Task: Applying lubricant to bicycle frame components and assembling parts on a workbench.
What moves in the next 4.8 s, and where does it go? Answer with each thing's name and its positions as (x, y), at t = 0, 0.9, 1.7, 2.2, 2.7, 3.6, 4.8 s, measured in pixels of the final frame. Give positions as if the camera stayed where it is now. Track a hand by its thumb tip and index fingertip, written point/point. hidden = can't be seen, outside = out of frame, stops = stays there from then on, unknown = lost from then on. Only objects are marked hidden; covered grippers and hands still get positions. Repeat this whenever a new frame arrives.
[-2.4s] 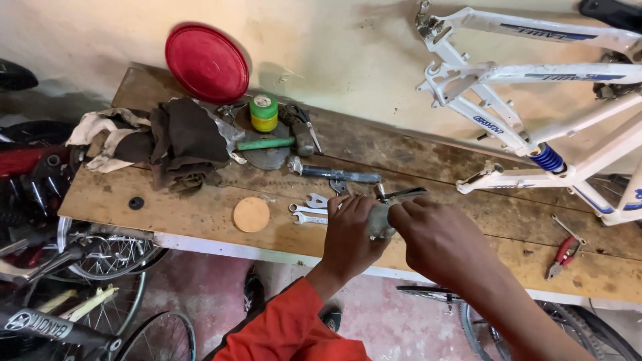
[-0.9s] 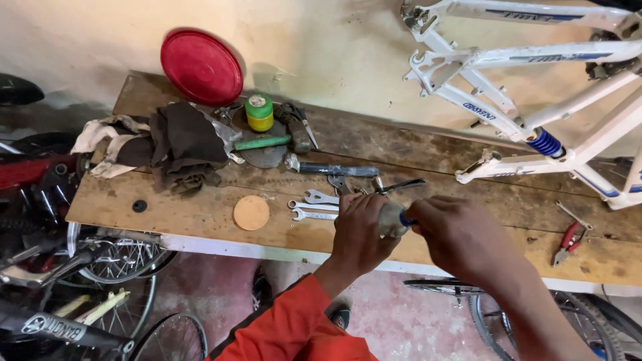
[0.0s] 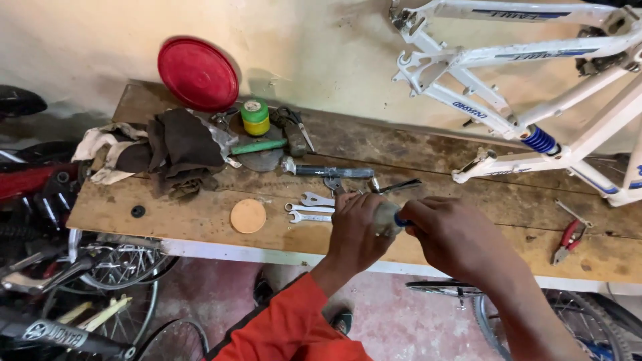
clear plastic bottle: (384, 219) (383, 218) (391, 233) (402, 234) (407, 237) stops
blue bottle cap: (400, 219) (400, 215) (430, 224) (453, 230) (444, 239) (458, 239) (454, 239)
left hand: (390, 227)/(385, 206) (390, 229)/(383, 205) (398, 245)/(392, 220) (410, 248)/(405, 219) (414, 253)/(411, 225) (419, 266)/(413, 233) (414, 261)/(403, 233)
right hand: (407, 224)/(409, 226) (408, 219)/(393, 205) (425, 233)/(419, 207) (445, 236)/(449, 217) (441, 243)/(443, 227) (465, 250)/(468, 235) (458, 249)/(467, 241)

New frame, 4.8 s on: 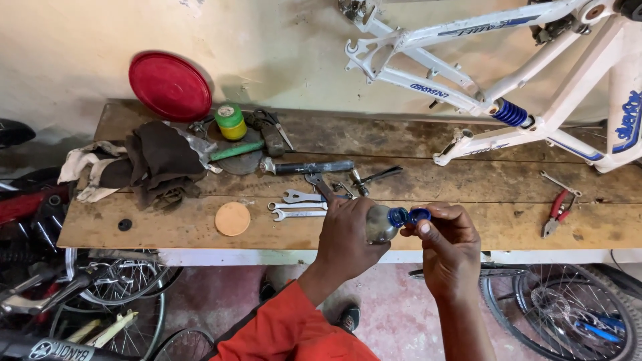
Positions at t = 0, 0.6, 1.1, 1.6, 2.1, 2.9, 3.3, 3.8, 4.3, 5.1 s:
clear plastic bottle: (377, 224) (381, 227) (376, 225) (378, 230) (401, 239) (465, 259) (476, 264) (468, 263) (442, 245) (372, 224)
blue bottle cap: (419, 216) (411, 220) (395, 215) (399, 220) (432, 233) (506, 255) (514, 262) (492, 254) hidden hidden
left hand: (389, 243)/(375, 216) (386, 240)/(377, 218) (388, 236)/(374, 223) (386, 259)/(378, 234) (406, 270)/(406, 246) (477, 290)/(467, 258) (483, 292)/(472, 264) (480, 293)/(464, 266) (446, 269)/(430, 241) (391, 218)/(392, 209)
right hand: (423, 225)/(432, 216) (410, 229)/(420, 219) (394, 222)/(398, 202) (410, 220)/(397, 208) (442, 239)/(423, 222) (504, 273)/(511, 259) (515, 283)/(518, 261) (486, 268)/(498, 251) (457, 225)/(480, 241) (421, 184)/(436, 224)

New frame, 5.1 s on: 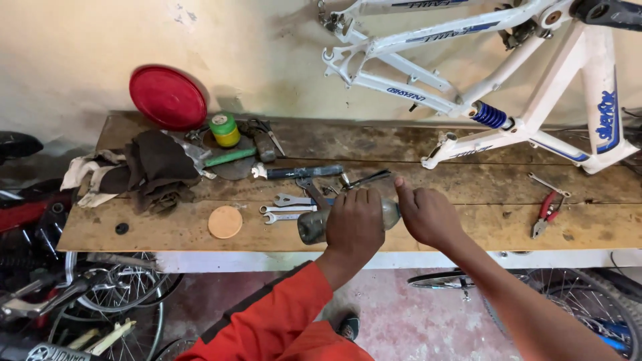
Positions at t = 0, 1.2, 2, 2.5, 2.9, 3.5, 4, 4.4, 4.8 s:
clear plastic bottle: (351, 221) (381, 215) (334, 193) (359, 186) (338, 156) (292, 123) stops
blue bottle cap: hidden hidden hidden hidden (353, 144) (290, 102) stops
left hand: (369, 214)/(370, 205) (386, 236)/(384, 220) (351, 194)/(351, 176) (360, 191)/(361, 174) (347, 161)/(336, 146) (310, 121)/(292, 109) (288, 141)/(256, 119) (207, 167)/(181, 153) (146, 162)/(143, 161)
right hand: (396, 180)/(413, 220) (394, 189)/(406, 210) (371, 164)/(388, 197) (372, 173)/(384, 180) (375, 148)/(381, 186) (332, 168)/(338, 187) (352, 134)/(317, 148) (313, 146)/(285, 164) (295, 151)/(268, 171)

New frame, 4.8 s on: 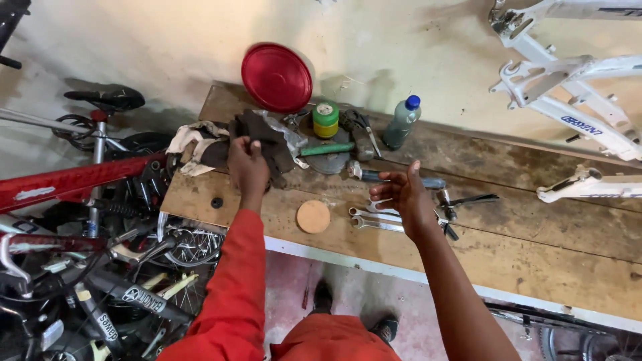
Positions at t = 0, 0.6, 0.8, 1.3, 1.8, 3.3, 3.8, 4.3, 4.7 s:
dark cloth rag: (263, 138) (424, 225) (465, 233) (489, 333) outside (617, 312) outside outside outside
left hand: (253, 143)/(250, 140) (402, 228)/(406, 217) (471, 245)/(493, 247) (482, 287)/(482, 304) (519, 334)/(528, 333) (573, 285)/(566, 264) (624, 233)/outside outside outside
right hand: (422, 163)/(379, 177) (446, 209)/(432, 207) (471, 265)/(478, 231) outside/(482, 339) outside outside/(640, 335) (624, 291)/(631, 254) outside outside

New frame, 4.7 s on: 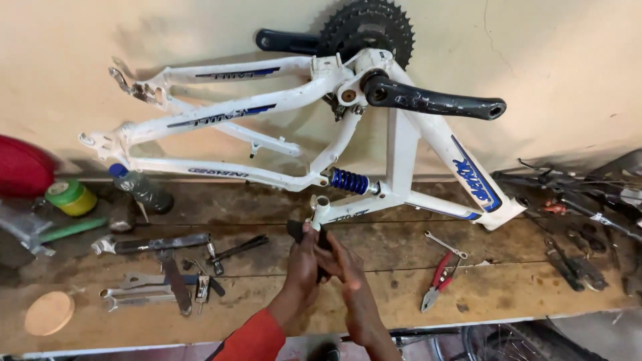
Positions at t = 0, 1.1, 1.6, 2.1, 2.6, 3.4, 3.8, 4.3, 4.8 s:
dark cloth rag: (313, 244) (323, 226) (308, 248) (284, 259) (284, 259) (303, 277) (299, 283) stops
black-handled socket wrench: (235, 250) (235, 250) (235, 250) (235, 250) (235, 250) (289, 227) (329, 277) (360, 260) (390, 241)
left hand: (310, 225)/(324, 236) (310, 241)/(322, 238) (305, 235)/(318, 245) (325, 256)/(327, 279) (306, 256)/(304, 247) (264, 245)/(281, 222) (314, 269)/(323, 266) (315, 147)/(297, 107) (320, 124)/(307, 77)
right hand: (351, 280)/(330, 235) (280, 308)/(321, 251) (322, 279)/(324, 250) (348, 271)/(317, 265) (323, 270)/(323, 277) (325, 262)/(332, 277) (327, 256)/(323, 289) (343, 291)/(343, 275) (387, 250)/(373, 241)

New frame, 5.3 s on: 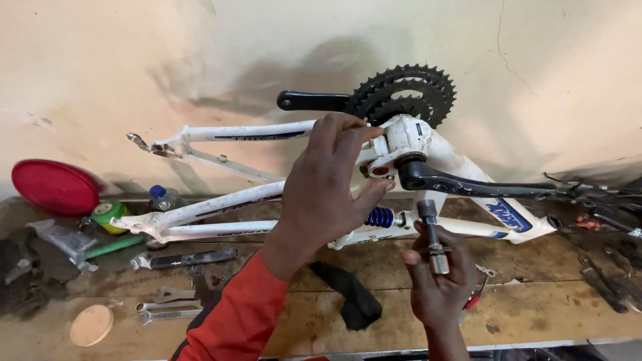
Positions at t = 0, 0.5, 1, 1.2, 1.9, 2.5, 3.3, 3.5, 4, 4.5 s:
black-handled socket wrench: (433, 243) (478, 222) (433, 237) (443, 229) (428, 217) (427, 209) (424, 217) (421, 221) stops
white bicycle frame: (386, 170) (376, 167) (377, 162) (377, 164) (376, 171) (372, 162) (368, 165) stops
left hand: (388, 184)/(374, 131) (372, 169)/(365, 148) (375, 162)/(373, 151) (379, 171)/(373, 167) (415, 225)/(379, 130) (419, 226)/(404, 169) (408, 199)/(407, 189) (391, 208)/(380, 199) (440, 273)/(394, 181) (429, 251)/(394, 181)
right hand: (408, 251)/(427, 229) (464, 202)/(471, 202) (418, 226)/(424, 218) (419, 224)/(420, 212) (449, 245)/(414, 199) (438, 240)/(417, 201) (423, 250)/(421, 226) (416, 250)/(418, 222) (423, 237)/(427, 252) (443, 230)/(421, 216)

